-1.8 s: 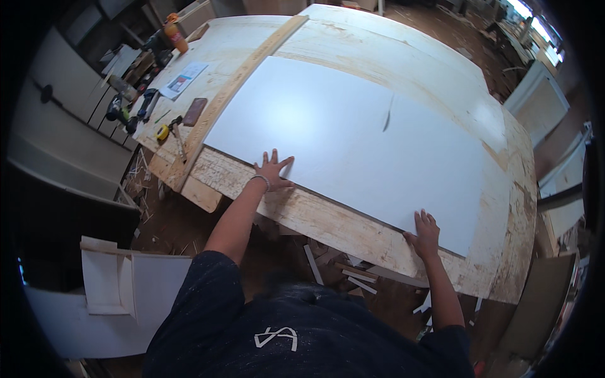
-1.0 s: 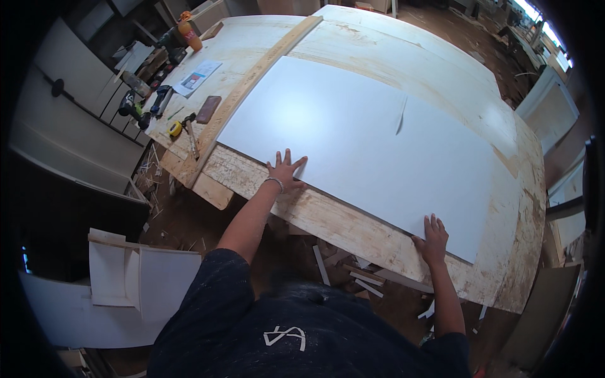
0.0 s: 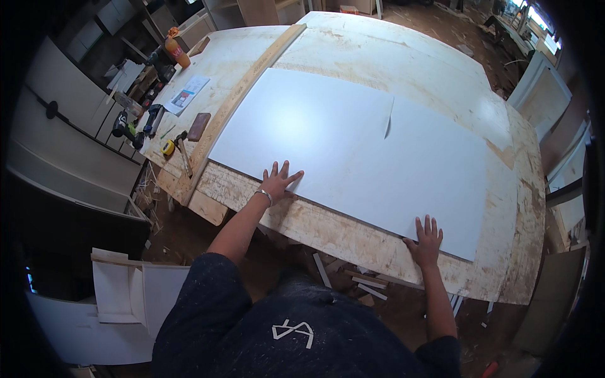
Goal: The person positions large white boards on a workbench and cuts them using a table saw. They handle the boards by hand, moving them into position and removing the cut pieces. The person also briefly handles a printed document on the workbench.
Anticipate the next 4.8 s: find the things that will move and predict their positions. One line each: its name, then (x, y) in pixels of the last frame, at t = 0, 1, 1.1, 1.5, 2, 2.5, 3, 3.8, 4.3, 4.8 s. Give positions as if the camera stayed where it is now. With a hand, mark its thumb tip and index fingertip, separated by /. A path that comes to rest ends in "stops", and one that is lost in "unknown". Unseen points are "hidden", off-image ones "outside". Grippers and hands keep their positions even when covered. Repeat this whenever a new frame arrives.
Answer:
large white rectangular board: (348, 151) (378, 135) (377, 133) (381, 127) (389, 116) (391, 109) (373, 86) (348, 60) (346, 52) (346, 52)
white board offcut: hidden hidden hidden hidden hidden hidden (445, 125) (445, 116) (442, 127) (456, 148)
right hand: (405, 241)/(419, 219) (410, 215)/(422, 196) (411, 213)/(422, 193) (414, 201)/(425, 182) (416, 187)/(426, 168) (418, 175)/(427, 157) (420, 167)/(429, 149) (453, 171)/(460, 163) (493, 163)/(500, 169) (493, 204)/(496, 215)

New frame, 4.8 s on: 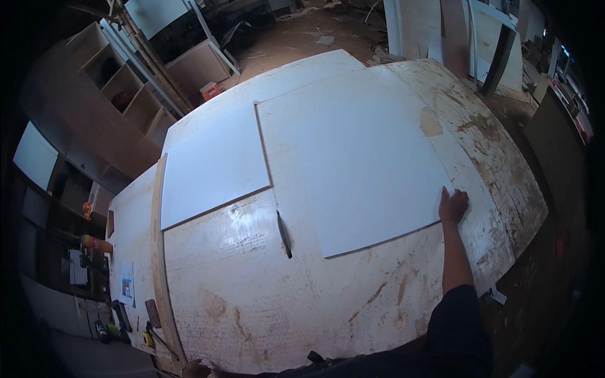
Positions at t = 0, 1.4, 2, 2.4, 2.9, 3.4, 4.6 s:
white board offcut: (369, 170) (518, 314) (512, 352) (471, 315) (447, 287) (449, 284) (427, 302)
left hand: (207, 359)/(200, 353) outside outside outside outside outside outside
right hand: (445, 189)/(457, 193) (536, 344)/(531, 338) (519, 356)/(521, 355) (478, 317)/(479, 317) (432, 292)/(440, 295) (435, 281)/(437, 274) (436, 359)/(440, 354)

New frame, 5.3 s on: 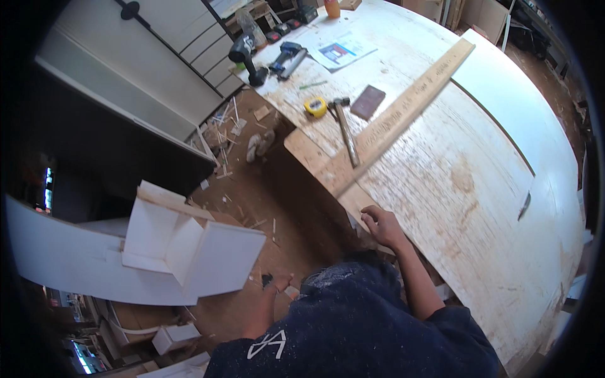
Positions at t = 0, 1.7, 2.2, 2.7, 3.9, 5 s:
printed paper document: (341, 51) (368, 88) (365, 111) (402, 178) (417, 190) (417, 190)
left hand: (295, 275)/(289, 280) (342, 98)/(338, 102) (346, 136)/(341, 142) (364, 192)/(357, 198) (305, 188)/(307, 189) (296, 197)/(300, 200)
right hand: (366, 216)/(366, 212) (389, 140)/(405, 132) (408, 139)/(408, 141) (421, 218)/(412, 207) (440, 243)/(437, 244) (438, 240)/(437, 240)

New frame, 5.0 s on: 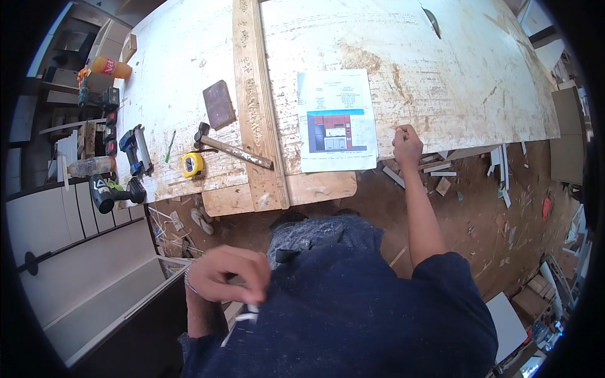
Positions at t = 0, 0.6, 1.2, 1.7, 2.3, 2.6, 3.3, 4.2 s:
left hand: (265, 302)/(271, 298) (286, 294)/(289, 290) (275, 295)/(275, 290) (242, 225)/(241, 221) (283, 219)/(288, 214) (268, 197)/(277, 192) (317, 250)/(318, 243) (352, 237)/(349, 236)
right hand: (399, 131)/(397, 132) (398, 130)/(397, 132) (398, 129)/(397, 131) (380, 153)/(387, 158) (384, 182)/(383, 186) (366, 226)/(364, 226) (277, 268)/(276, 268) (311, 292)/(306, 290)

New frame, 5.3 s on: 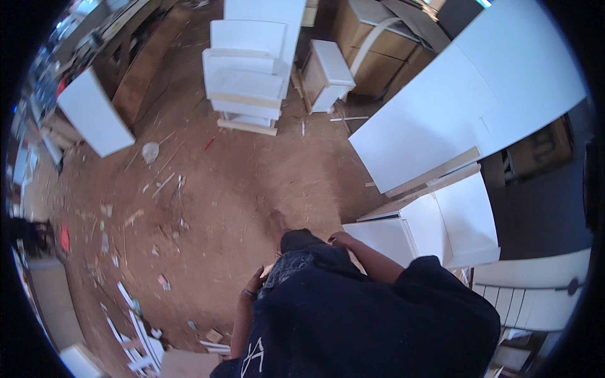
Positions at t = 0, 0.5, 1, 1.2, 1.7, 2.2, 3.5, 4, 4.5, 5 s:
white board with notched corner: (421, 137) (421, 137) (421, 137) (421, 137) (440, 121) (413, 101) (406, 323) (217, 344) (234, 352) (220, 372)
left hand: (264, 270)/(275, 277) (175, 168)/(189, 176) (390, 65)/(388, 68) (447, 68)/(447, 62) (474, 87)/(481, 80) (442, 48)/(445, 39) (448, 184)/(441, 188) outside outside outside
right hand: (330, 247)/(329, 243) (300, 166)/(302, 177) (327, 250)/(321, 252) (318, 231)/(314, 234) (426, 168)/(426, 173) (460, 139)/(462, 146) (265, 355)/(272, 357) (125, 269)/(132, 284) (146, 298)/(159, 306) (159, 319)/(169, 325)

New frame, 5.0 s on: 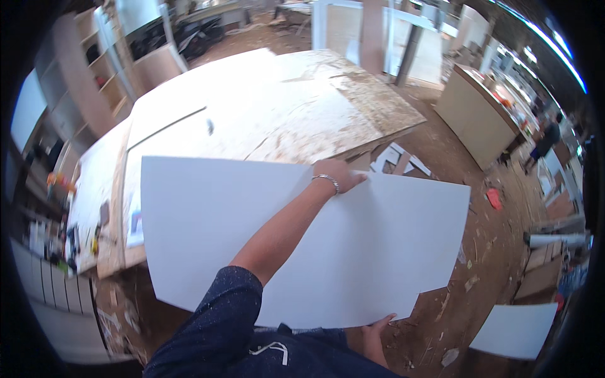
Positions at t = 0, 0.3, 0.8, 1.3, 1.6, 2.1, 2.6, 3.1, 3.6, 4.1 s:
large white rectangular board: (165, 109) (165, 109) (165, 109) (165, 109) (165, 109) (165, 109) (165, 109) (170, 122) (164, 105) (156, 96)
white board with notched corner: (307, 241) (333, 229) (340, 220) (332, 157) (338, 128) stops
printed paper document: (135, 225) (135, 225) (135, 225) (135, 225) (135, 225) (145, 218) (91, 187) (104, 196) stops
left hand: (365, 175)/(339, 179) (382, 165)/(362, 164) (387, 179)/(386, 179) (202, 195)/(205, 198) (153, 256)/(162, 262) (155, 246)/(163, 248) (89, 206)/(94, 208) (155, 183)/(146, 179) (156, 178)/(149, 176) (139, 171)/(149, 177)
right hand: (396, 312)/(383, 301) (395, 306)/(384, 297) (376, 298)/(371, 290) (332, 203)/(321, 202) (299, 187)/(295, 196) (212, 248)/(217, 252) (189, 159)/(193, 165) (216, 113)/(224, 112) (193, 82)/(197, 87) (164, 78)/(169, 82)

